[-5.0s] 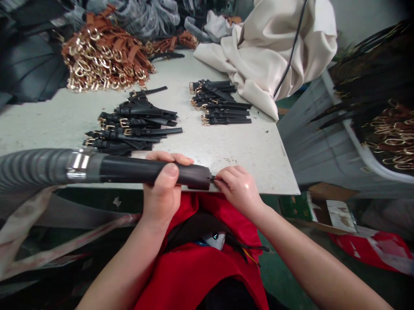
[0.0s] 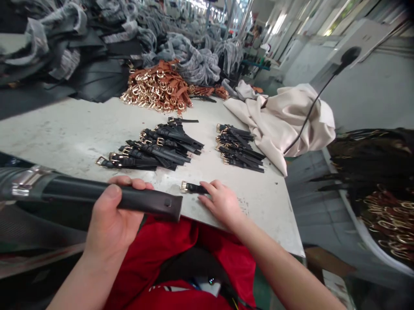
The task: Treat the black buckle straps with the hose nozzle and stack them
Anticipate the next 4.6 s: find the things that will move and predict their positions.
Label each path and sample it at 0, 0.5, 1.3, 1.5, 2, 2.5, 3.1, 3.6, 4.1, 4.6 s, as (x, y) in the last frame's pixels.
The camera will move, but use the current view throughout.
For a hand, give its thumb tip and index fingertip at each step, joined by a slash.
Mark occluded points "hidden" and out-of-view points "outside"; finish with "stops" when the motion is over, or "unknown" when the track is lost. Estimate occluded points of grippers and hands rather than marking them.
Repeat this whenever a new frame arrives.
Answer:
black hose nozzle: (116, 196) (168, 169) (169, 164) (166, 162) (136, 167) (126, 182) (130, 182) (173, 168) (166, 176) (106, 200)
black buckle strap: (204, 190) (207, 191) (206, 192) (205, 194) (203, 194) (202, 192) (203, 194) (206, 195) (204, 195) (201, 208)
left hand: (121, 183)/(125, 182) (181, 163)/(174, 162) (184, 162)/(178, 161) (182, 160)/(176, 158) (150, 159)/(145, 158) (139, 177)/(137, 174) (148, 172)/(143, 171) (185, 164)/(178, 162) (168, 167)/(162, 167) (114, 190)/(116, 185)
right hand: (201, 196)/(199, 184) (202, 193)/(201, 189) (208, 190)/(203, 191) (208, 190)/(203, 192) (208, 192)/(203, 193) (197, 196)/(195, 192) (198, 196)/(198, 188) (201, 198)/(199, 194) (201, 198)/(200, 194) (202, 211)/(196, 205)

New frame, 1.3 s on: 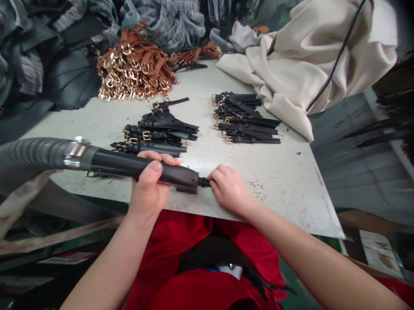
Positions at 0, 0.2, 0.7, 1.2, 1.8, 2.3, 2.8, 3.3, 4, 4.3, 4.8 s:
black hose nozzle: (146, 169) (141, 167) (104, 182) (92, 206) (96, 205) (152, 172) (150, 181) (69, 234) (81, 241) (80, 243) (83, 240)
black buckle strap: (210, 183) (209, 185) (207, 186) (205, 184) (206, 186) (210, 186) (208, 187) (206, 202) (209, 207) stops
left hand: (164, 161)/(159, 161) (161, 159)/(156, 158) (119, 168)/(116, 167) (104, 197)/(109, 189) (115, 188)/(114, 185) (166, 163)/(158, 162) (147, 171)/(145, 171) (71, 222)/(83, 210) (86, 230)/(99, 216) (87, 234)/(99, 218) (92, 230)/(98, 216)
right hand: (211, 181)/(207, 182) (211, 181)/(207, 183) (211, 183)/(207, 184) (199, 189)/(197, 186) (201, 189)/(200, 180) (204, 191)/(202, 186) (205, 191)/(203, 186) (208, 205)/(200, 200) (205, 210)/(199, 206) (205, 210)/(200, 205) (209, 210)/(200, 204)

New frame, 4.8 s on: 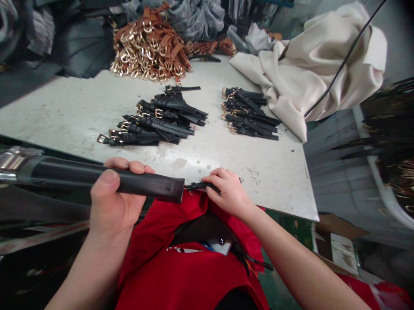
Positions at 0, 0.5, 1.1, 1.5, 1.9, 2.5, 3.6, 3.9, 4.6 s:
black hose nozzle: (110, 179) (107, 174) (161, 148) (165, 147) (140, 149) (170, 153) (180, 152) (110, 171) hidden
black buckle strap: (210, 185) (216, 172) (218, 173) (218, 173) (217, 173) (216, 175) (221, 173) (216, 172) (243, 122)
left hand: (121, 169)/(120, 166) (116, 164)/(119, 160) (186, 144)/(180, 143) (187, 142)/(179, 142) (151, 137)/(146, 140) (174, 142)/(168, 142) (193, 147)/(183, 144) (126, 156)/(121, 155) unknown
right hand: (209, 187)/(201, 182) (215, 174)/(212, 169) (218, 172)/(214, 171) (218, 172)/(214, 172) (217, 173)/(212, 171) (218, 173)/(211, 171) (218, 174)/(216, 170) (219, 175)/(217, 174) (217, 114)/(218, 111)

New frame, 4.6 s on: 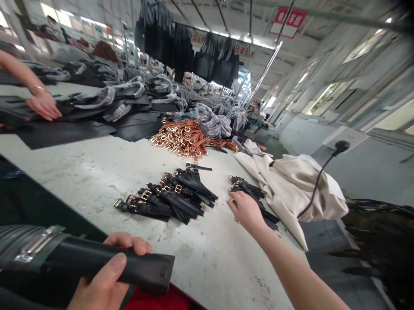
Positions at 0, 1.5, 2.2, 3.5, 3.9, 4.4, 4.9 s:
black hose nozzle: hidden (214, 255) (207, 250) (201, 265) (174, 245) (179, 272) (213, 256)
black buckle strap: (251, 213) (265, 229) stops
black buckle strap: hidden (234, 273) (236, 276) (235, 276) (236, 271) (241, 281) (245, 286)
right hand: (230, 201)/(230, 197) (235, 275)/(228, 261) (230, 278)/(226, 261) (232, 275)/(227, 267) (232, 273)/(229, 263) (233, 284)/(232, 272) (241, 288)/(237, 279)

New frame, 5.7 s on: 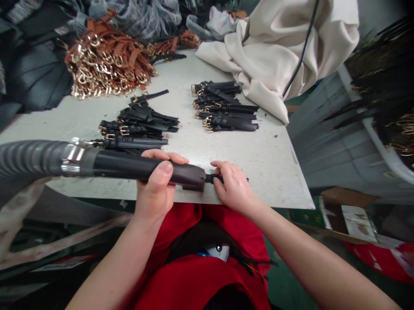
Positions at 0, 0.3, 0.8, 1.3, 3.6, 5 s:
black hose nozzle: (150, 170) (135, 171) (140, 172) (118, 173) (82, 212) (61, 225)
black buckle strap: (217, 178) (215, 179) (215, 180) (218, 179) (231, 131) (231, 131)
black buckle strap: hidden hidden hidden hidden (142, 123) (211, 206)
left hand: (181, 162)/(173, 160) (154, 163)/(149, 162) (154, 158)/(149, 158) (137, 158)/(133, 158) (75, 203)/(85, 197) (60, 209)/(79, 201)
right hand: (218, 180)/(210, 167) (217, 178)/(209, 171) (216, 178)/(208, 176) (217, 178)/(215, 176) (151, 122)/(154, 119) (212, 191)/(210, 185)

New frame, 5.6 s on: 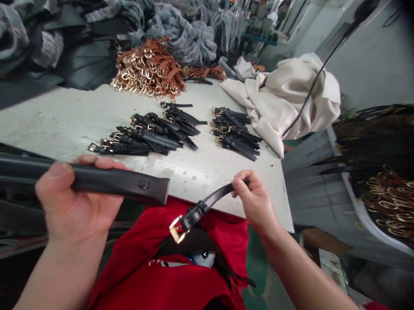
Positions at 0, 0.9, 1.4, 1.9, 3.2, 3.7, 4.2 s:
black hose nozzle: (87, 179) (120, 171) (112, 177) (110, 179) (166, 166) (170, 167) (171, 162)
black buckle strap: (207, 204) (214, 183) (214, 184) (210, 184) (215, 188) (218, 187) (220, 188)
left hand: (73, 160)/(87, 162) (128, 161)/(133, 161) (119, 166)/(125, 165) (116, 167)/(123, 166) (185, 162)/(178, 159) (191, 163)/(183, 160) (190, 161)/(182, 157)
right hand: (233, 180)/(236, 186) (201, 182)/(198, 175) (194, 181)/(196, 178) (191, 181)/(196, 177) (205, 187)/(204, 184) (213, 188)/(208, 183) (223, 185)/(217, 184)

